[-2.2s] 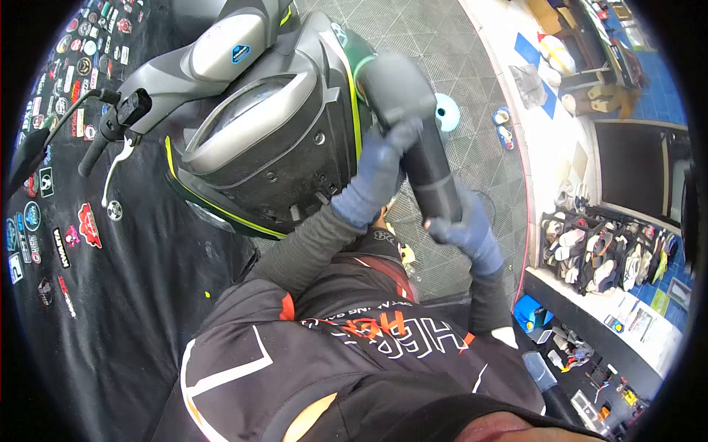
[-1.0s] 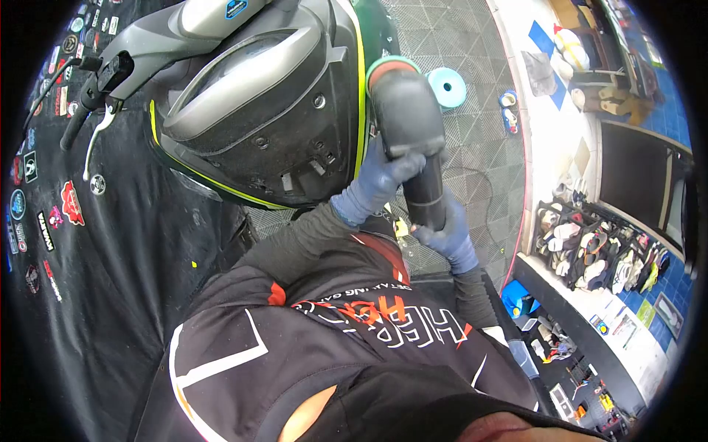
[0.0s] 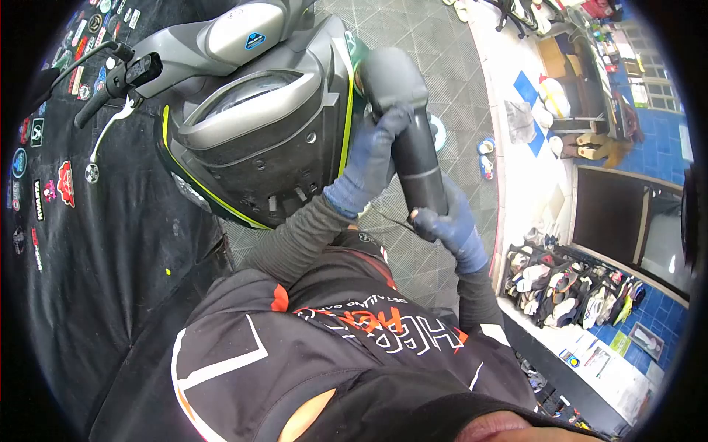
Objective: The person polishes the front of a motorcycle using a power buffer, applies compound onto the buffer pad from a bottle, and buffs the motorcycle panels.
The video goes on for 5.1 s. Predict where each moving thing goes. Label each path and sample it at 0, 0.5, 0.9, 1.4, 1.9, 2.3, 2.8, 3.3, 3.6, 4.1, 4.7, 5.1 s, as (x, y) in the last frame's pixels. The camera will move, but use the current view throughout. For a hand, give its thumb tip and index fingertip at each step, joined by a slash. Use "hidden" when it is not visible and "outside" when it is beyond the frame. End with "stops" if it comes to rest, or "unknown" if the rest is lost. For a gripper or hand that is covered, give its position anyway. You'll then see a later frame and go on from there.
black power buffer with green pad: (406, 127) (408, 136) (383, 181) (413, 106) (428, 52) (429, 36) (428, 114) (389, 178) (401, 133) (382, 185) (395, 188) (396, 155)
left hand: (399, 101)/(421, 104) (400, 113)/(412, 110) (392, 195)/(398, 176) (403, 79)/(421, 82) (401, 22)/(410, 18) outside/(404, 1) (429, 101)/(426, 88) (402, 193)/(407, 171) (408, 123)/(418, 116) (393, 199)/(402, 181) (400, 188)/(410, 175) (395, 136)/(411, 129)
right hand: (417, 209)/(420, 175) (415, 218)/(417, 186) (377, 251)/(387, 218) (432, 189)/(429, 159) (476, 97)/(461, 103) (478, 53)/(459, 74) (450, 192)/(440, 162) (386, 250)/(397, 212) (401, 216)/(412, 176) (373, 257)/(390, 218) (381, 261)/(396, 227) (381, 235)/(398, 203)

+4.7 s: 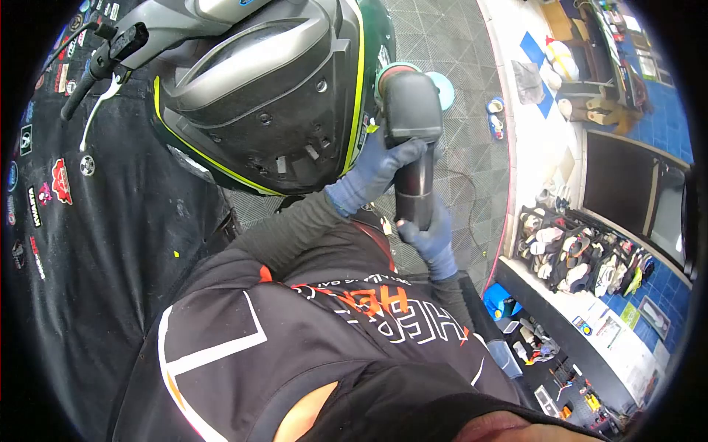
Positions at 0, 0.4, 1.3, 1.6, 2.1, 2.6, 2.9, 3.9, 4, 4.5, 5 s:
black power buffer with green pad: (414, 137) (414, 100) (437, 101) (437, 108) (434, 91) (424, 79) (417, 104) (448, 54) (451, 38) (428, 63) (450, 39)
left hand: (422, 134)/(429, 123) (415, 77)/(429, 72) (448, 73)/(448, 70) (445, 88)/(444, 80) (451, 71)/(445, 61) (421, 48)/(434, 59) (425, 81)/(438, 85) (467, 45)/(453, 35) (469, 31)/(455, 23) (466, 70)/(441, 44) (464, 37)/(451, 21)
right hand: (401, 217)/(414, 182) (403, 187)/(417, 153) (431, 187)/(427, 165) (433, 191)/(430, 166) (423, 175)/(419, 154) (418, 170)/(418, 138) (406, 196)/(419, 155) (475, 127)/(451, 105) (489, 106)/(457, 87) (472, 119)/(445, 87) (491, 100)/(460, 81)

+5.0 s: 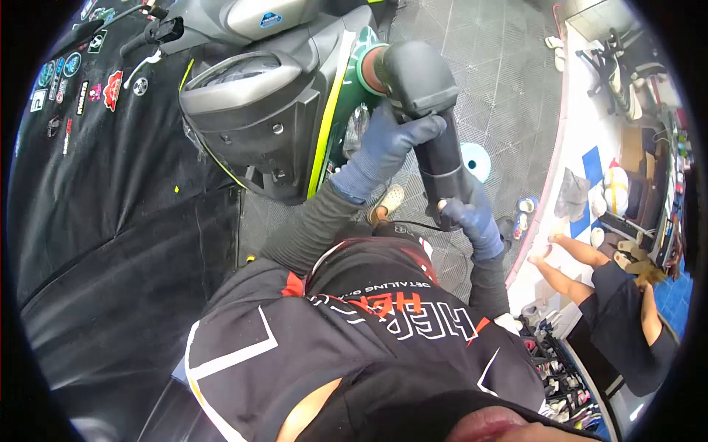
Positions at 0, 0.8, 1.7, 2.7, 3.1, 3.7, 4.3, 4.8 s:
black power buffer with green pad: (430, 117) (444, 113) (458, 64) (448, 58) (453, 81) (432, 89) (409, 139) (432, 140)
left hand: (436, 120)/(440, 97) (464, 131)/(458, 116) (473, 63)/(462, 51) (464, 58)/(453, 41) (479, 103)/(462, 73) (454, 108)/(442, 73) (441, 169)/(422, 101) (452, 177)/(446, 135)
right hand: (444, 201)/(435, 166) (456, 180)/(459, 146) (509, 106)/(492, 67) (504, 104)/(486, 70) (499, 131)/(481, 86) (488, 139)/(476, 92) (471, 172)/(452, 109) (453, 189)/(453, 144)

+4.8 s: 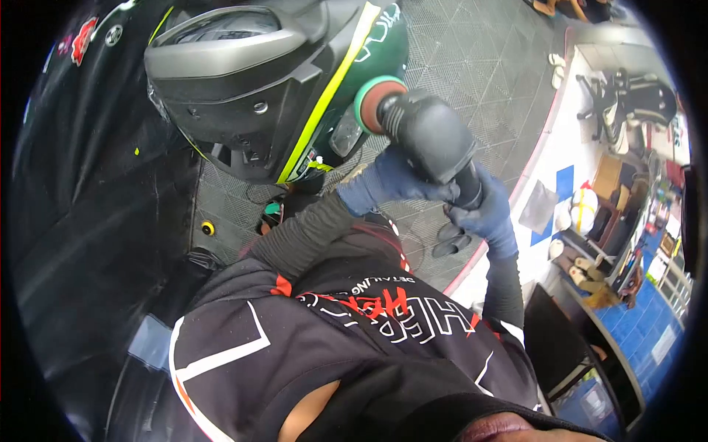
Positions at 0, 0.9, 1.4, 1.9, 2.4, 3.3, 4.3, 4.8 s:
black power buffer with green pad: (439, 149) (426, 139) (393, 185) (411, 136) (376, 156) (404, 168) (416, 167) (475, 84)
left hand: (455, 196)/(459, 150) (438, 184)/(444, 144) (392, 218)/(400, 185) (414, 183)/(439, 144) (385, 214)/(387, 160) (435, 211)/(437, 148) (439, 208)/(438, 169) (503, 122)/(495, 101)
right hand: (450, 205)/(458, 157) (415, 185)/(442, 154) (357, 217)/(381, 197) (387, 200)/(432, 163) (357, 210)/(378, 170) (439, 232)/(451, 172) (424, 217)/(424, 177) (496, 161)/(491, 122)

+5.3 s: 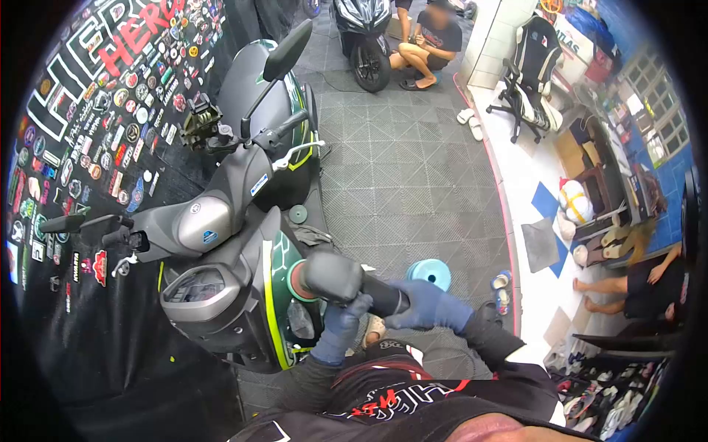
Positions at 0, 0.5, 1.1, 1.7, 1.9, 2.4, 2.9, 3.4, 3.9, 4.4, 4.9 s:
black power buffer with green pad: (350, 285) (338, 332) (340, 324) (318, 285) (319, 281) (324, 268) (323, 310) (328, 319) (324, 296) (324, 307) (317, 345)
left hand: (367, 295)/(361, 283) (360, 350)/(351, 322) (356, 333)/(349, 302) unknown
right hand: (388, 322)/(381, 286) (368, 378)/(351, 348) (390, 354)/(353, 352) (385, 313)/(344, 317) (387, 308)/(345, 312) (386, 300)/(344, 302) (396, 333)/(355, 327) (401, 336)/(359, 329) (395, 323)/(352, 326) (397, 333)/(354, 333) (394, 360)/(356, 359)

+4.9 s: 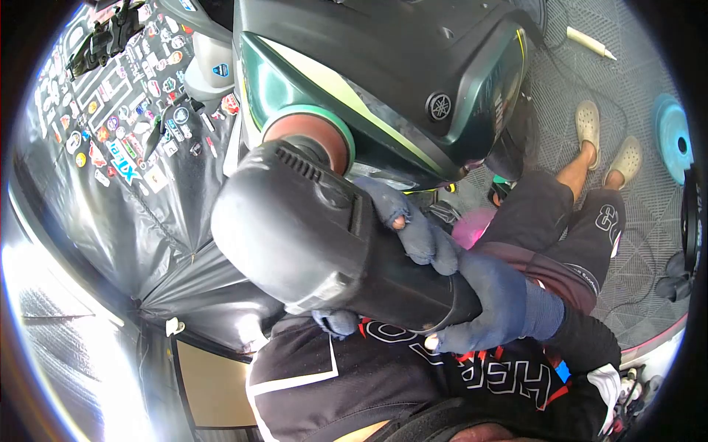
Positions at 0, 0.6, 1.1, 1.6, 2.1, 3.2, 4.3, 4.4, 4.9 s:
black power buffer with green pad: (345, 241) (265, 215) (297, 223) (392, 237) (351, 237) (396, 238) (289, 217) (252, 207) (380, 240)
right hand: (443, 343)/(426, 273) (345, 386)/(338, 263) (399, 369)/(382, 273) (468, 310)/(451, 258) (447, 335)/(423, 258) (482, 313)/(452, 256) (388, 366)/(375, 277) (340, 373)/(341, 279) (477, 334)/(445, 254)

